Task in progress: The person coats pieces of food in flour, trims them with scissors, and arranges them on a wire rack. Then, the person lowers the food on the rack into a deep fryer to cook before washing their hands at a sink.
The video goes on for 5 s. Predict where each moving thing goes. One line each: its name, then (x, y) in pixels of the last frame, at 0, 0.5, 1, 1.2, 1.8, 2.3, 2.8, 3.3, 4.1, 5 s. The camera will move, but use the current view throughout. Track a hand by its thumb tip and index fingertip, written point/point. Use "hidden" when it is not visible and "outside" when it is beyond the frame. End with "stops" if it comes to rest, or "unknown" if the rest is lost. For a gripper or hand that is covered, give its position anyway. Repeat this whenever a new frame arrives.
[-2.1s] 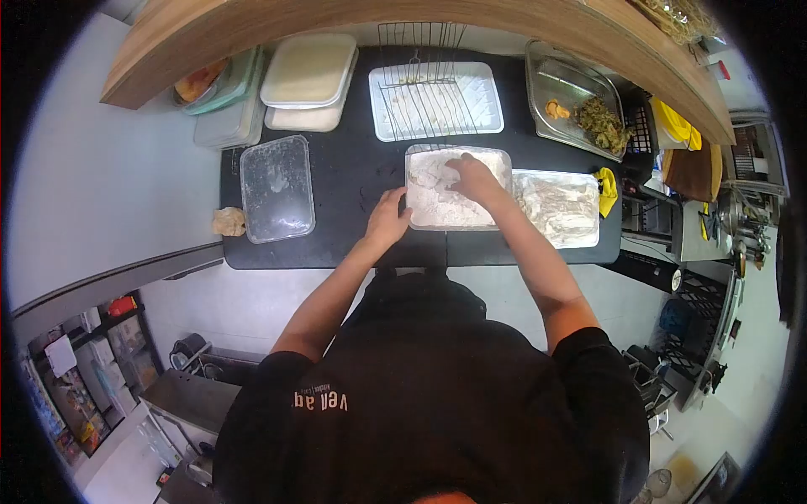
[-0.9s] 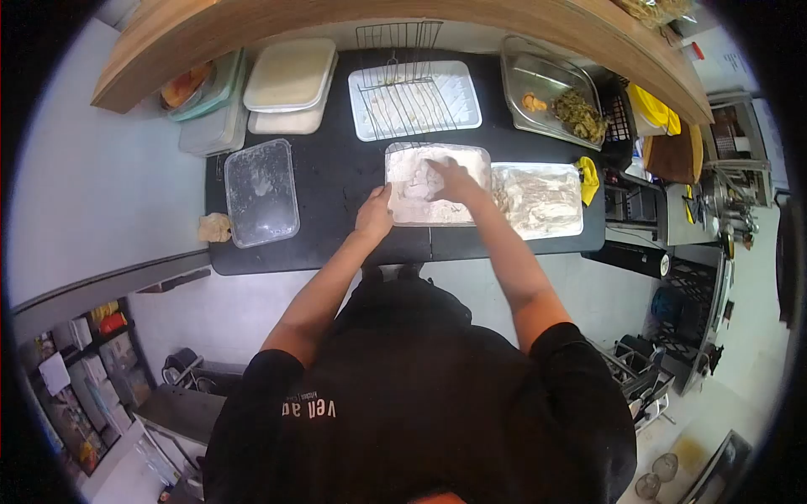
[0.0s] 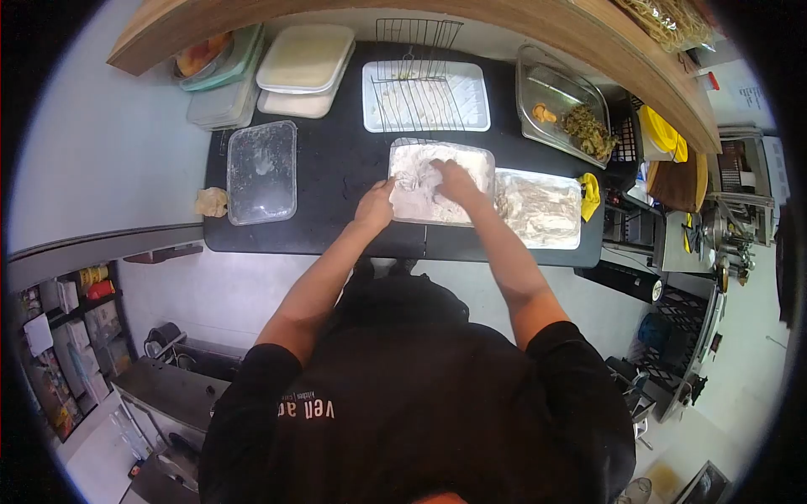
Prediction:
flour-coated piece of squid: (426, 178) (439, 168) (443, 166) (451, 159) (462, 169) (429, 170) (418, 171) (440, 180) (430, 174) (429, 168)
left hand: (387, 203)/(392, 177) (386, 201)/(392, 178) (387, 201)/(394, 177) (386, 201)/(392, 177) (387, 202)/(392, 177) (385, 201)/(393, 176) (385, 199)/(391, 175) (387, 198)/(392, 175) (386, 199)/(392, 176) (400, 177)/(407, 151)
right hand: (437, 191)/(434, 162) (454, 177)/(445, 162) (458, 171)/(446, 158) (468, 166)/(457, 151) (475, 174)/(468, 158) (437, 182)/(430, 159) (421, 184)/(407, 170) (442, 189)/(429, 176) (443, 182)/(434, 165) (457, 178)/(450, 156)

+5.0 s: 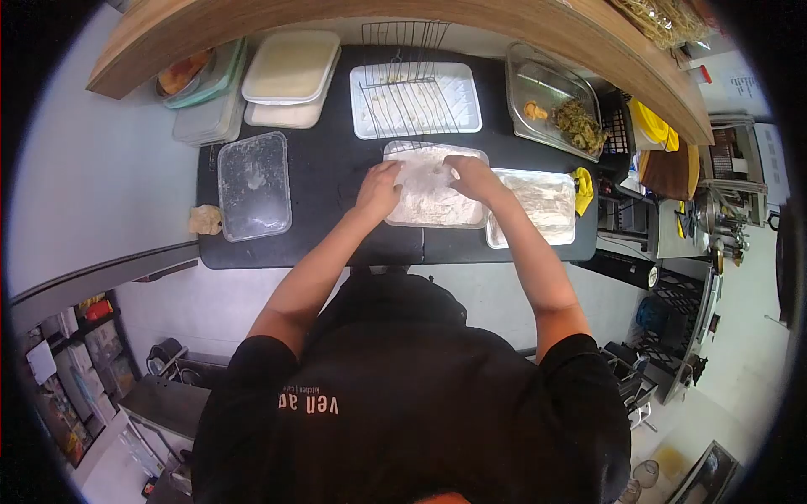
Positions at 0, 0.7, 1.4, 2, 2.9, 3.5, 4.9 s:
flour-coated piece of squid: (424, 175) (445, 180) (433, 187) (443, 170) (448, 157) (468, 166) (455, 174)
left hand: (395, 185)/(401, 159) (423, 188)/(421, 171) (425, 200)/(424, 182) (423, 163)/(418, 149) (412, 146)/(402, 138) (457, 190)/(444, 163) (447, 183)/(445, 163)
right hand: (453, 184)/(445, 162) (466, 189)/(457, 175) (443, 190)/(439, 179) (465, 185)/(460, 172) (485, 172)/(481, 162) (479, 161)/(472, 144) (466, 180)/(467, 163)

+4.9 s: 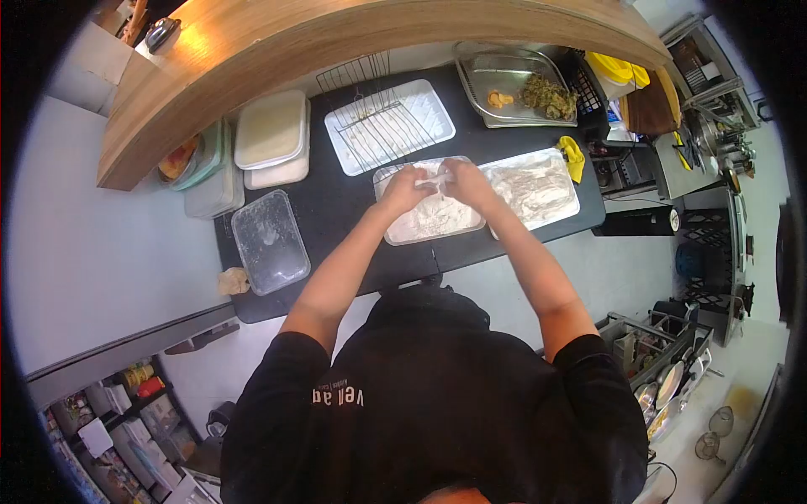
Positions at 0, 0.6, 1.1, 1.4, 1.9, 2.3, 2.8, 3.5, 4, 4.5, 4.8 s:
flour-coated piece of squid: (436, 181) (438, 157) (450, 145) (429, 140) (414, 150) (415, 128) (404, 125) (413, 122) (433, 102) (414, 112) (400, 117)
left hand: (433, 192)/(426, 175) (435, 172)/(430, 162) (444, 150)/(445, 145) (419, 123)/(420, 117) (405, 130)/(394, 122) (403, 107)/(408, 111) (388, 91)/(379, 91) (408, 112)/(411, 99) (435, 80)/(428, 64) (416, 77)/(400, 79) (375, 79)/(367, 81)
right hand: (447, 184)/(443, 168) (462, 157)/(446, 142) (452, 154)/(449, 129) (443, 173)/(432, 164) (437, 167)/(432, 162) (434, 166)/(426, 148) (434, 145)/(419, 142) (423, 165)/(413, 131) (439, 123)/(433, 109) (429, 136)/(419, 129) (434, 139)/(424, 138)

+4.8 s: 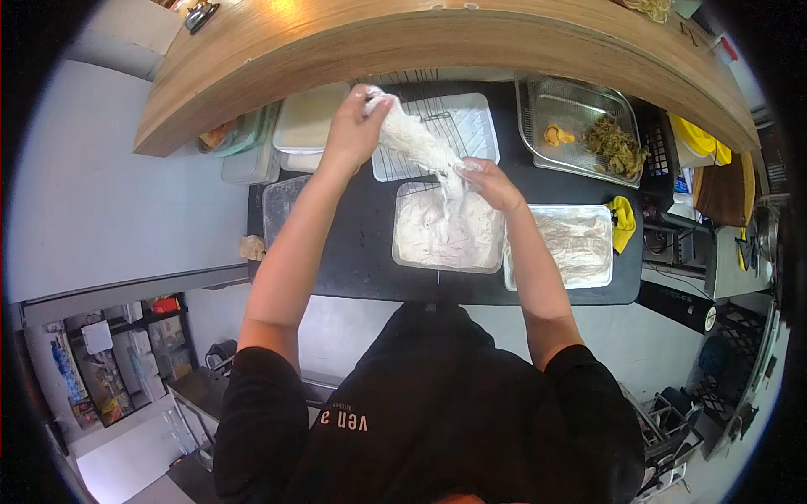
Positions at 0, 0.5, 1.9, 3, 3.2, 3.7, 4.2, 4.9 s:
flour-coated piece of squid: (420, 142) (427, 142) (437, 126) (424, 129) (426, 127) (420, 130) (418, 130) (428, 133)
left hand: (388, 101)/(382, 100) (381, 136)/(386, 133) (407, 122)/(409, 122) (387, 134)/(388, 137) (388, 133)/(391, 136) (382, 128)/(388, 125) (378, 131)/(382, 121) (384, 137)/(383, 139)
right hand: (458, 171)/(451, 166) (455, 130)/(463, 128) (459, 120)/(453, 111) (435, 147)/(432, 141) (435, 149)/(430, 141) (412, 155)/(411, 149) (403, 143)/(406, 138) (412, 160)/(410, 151)

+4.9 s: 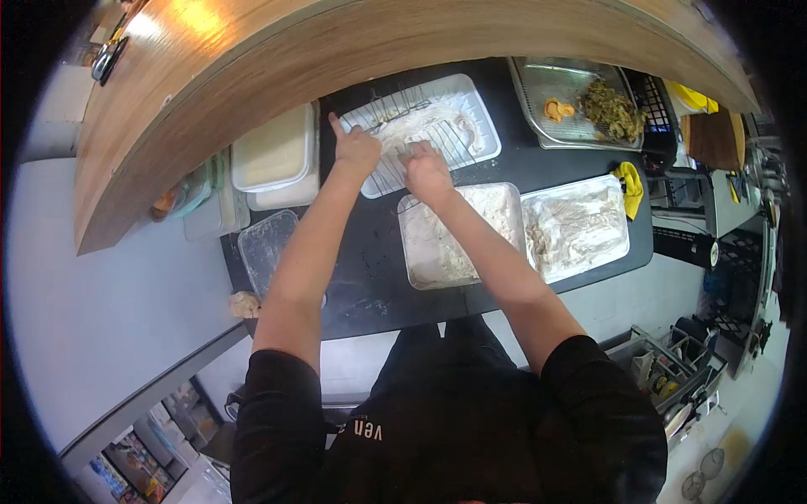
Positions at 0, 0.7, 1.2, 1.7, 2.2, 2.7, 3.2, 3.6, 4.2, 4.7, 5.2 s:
flour-coated piece of squid: (416, 127) (416, 127) (416, 127) (416, 127) (416, 127) (416, 127) (416, 127) (416, 127) (416, 127) (427, 124) (431, 120)
black-handled kitchen scissors: hidden hidden (746, 184) (746, 184) (746, 184) (739, 174) (755, 215) (731, 253) (580, 199) (556, 201) (505, 193)
left hand: (367, 148)/(365, 149) (597, 257)/(601, 241) (703, 304)/(706, 294) (724, 257)/(725, 248) (736, 246)/(737, 238) (728, 309)/(728, 307) (652, 389)/(647, 392) (621, 387)/(616, 391) (448, 222)/(433, 204) (414, 119)/(415, 116) (418, 118)/(417, 115)
right hand: (408, 169)/(402, 159) (649, 302)/(654, 292) (720, 368)/(722, 364) (765, 288)/(766, 284) (751, 203)/(751, 200) (738, 180)/(741, 181) (756, 223)/(753, 222) (742, 270)/(727, 271) (604, 188)/(580, 206) (589, 208)/(540, 203) (535, 203)/(489, 199)

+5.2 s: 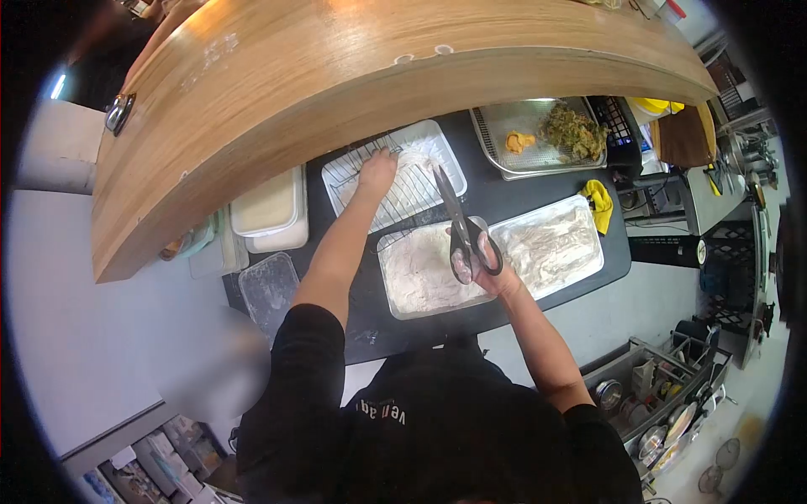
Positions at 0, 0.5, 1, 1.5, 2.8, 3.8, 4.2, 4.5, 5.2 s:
flour-coated piece of squid: (403, 165) (404, 162) (403, 166) (404, 165) (418, 158) (412, 161) stops
black-handled kitchen scissors: (462, 227) (465, 212) (475, 209) (481, 206) (473, 208) (446, 191) (443, 182) (440, 177) (431, 179)
left hand: (390, 165)/(390, 162) (389, 166)/(391, 158) (387, 168)/(385, 160) (385, 169)/(389, 159) (414, 151)/(415, 143) (417, 146)/(415, 137) (416, 154)/(413, 147) stops
right hand: (486, 233)/(450, 234) (481, 212)/(461, 222) (490, 204)/(476, 219) (497, 200)/(476, 211) (484, 205)/(473, 226) (434, 192)/(451, 212) (431, 190)/(457, 209) (428, 189)/(456, 205) (424, 195)/(446, 193)

